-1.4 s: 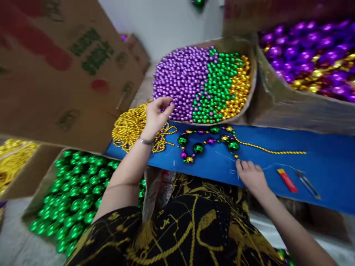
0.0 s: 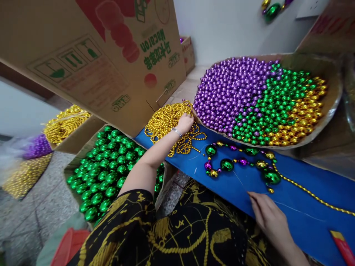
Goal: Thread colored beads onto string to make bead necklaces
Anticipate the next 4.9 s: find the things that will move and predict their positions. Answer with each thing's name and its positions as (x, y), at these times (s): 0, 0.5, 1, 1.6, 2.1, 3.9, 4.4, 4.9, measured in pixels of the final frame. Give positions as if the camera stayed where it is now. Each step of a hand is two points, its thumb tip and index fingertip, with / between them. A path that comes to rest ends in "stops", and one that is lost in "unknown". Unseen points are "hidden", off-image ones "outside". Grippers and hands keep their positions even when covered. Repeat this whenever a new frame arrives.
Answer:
partly strung green, purple and gold bead necklace: (240, 160) (240, 160) (240, 160) (240, 160) (237, 159) (226, 157) (224, 158) (242, 169)
thin beading needle with white string: (240, 182) (239, 180) (245, 180) (271, 205) (339, 193) hidden hidden hidden
left hand: (190, 121)/(191, 122) (191, 129)/(193, 130) (191, 128)/(193, 127) (233, 88)/(232, 79) (247, 176)/(249, 172) (233, 184)/(242, 170) (238, 188)/(246, 179) outside
right hand: (252, 201)/(248, 193) (250, 199)/(245, 191) (255, 201)/(250, 193) (271, 204)/(268, 196) outside/(349, 218) unknown

